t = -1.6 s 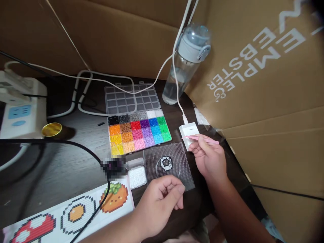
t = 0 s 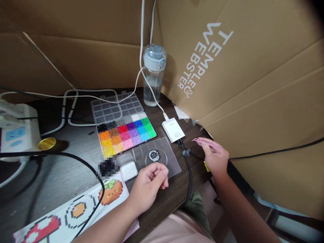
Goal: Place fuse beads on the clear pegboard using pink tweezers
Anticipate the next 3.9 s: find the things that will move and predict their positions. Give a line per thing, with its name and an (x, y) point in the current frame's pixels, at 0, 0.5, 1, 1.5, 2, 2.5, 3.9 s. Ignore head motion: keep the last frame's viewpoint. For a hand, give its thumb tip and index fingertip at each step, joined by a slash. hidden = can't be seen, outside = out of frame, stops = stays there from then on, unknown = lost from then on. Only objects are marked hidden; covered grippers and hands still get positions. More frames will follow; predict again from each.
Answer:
pink tweezers: (207, 144) (192, 172) (188, 179) (178, 153) (174, 150) stops
left hand: (170, 169)/(168, 178) (165, 164)/(164, 167) (171, 171)/(169, 174) (183, 197)/(184, 201) (173, 181)/(177, 185) (171, 177)/(175, 182) (171, 178)/(175, 183)
right hand: (202, 142)/(199, 140) (196, 173)/(194, 170) (184, 181)/(180, 180) (174, 153)/(170, 151) (170, 152)/(166, 150) (169, 156)/(163, 151) (169, 153)/(165, 149)

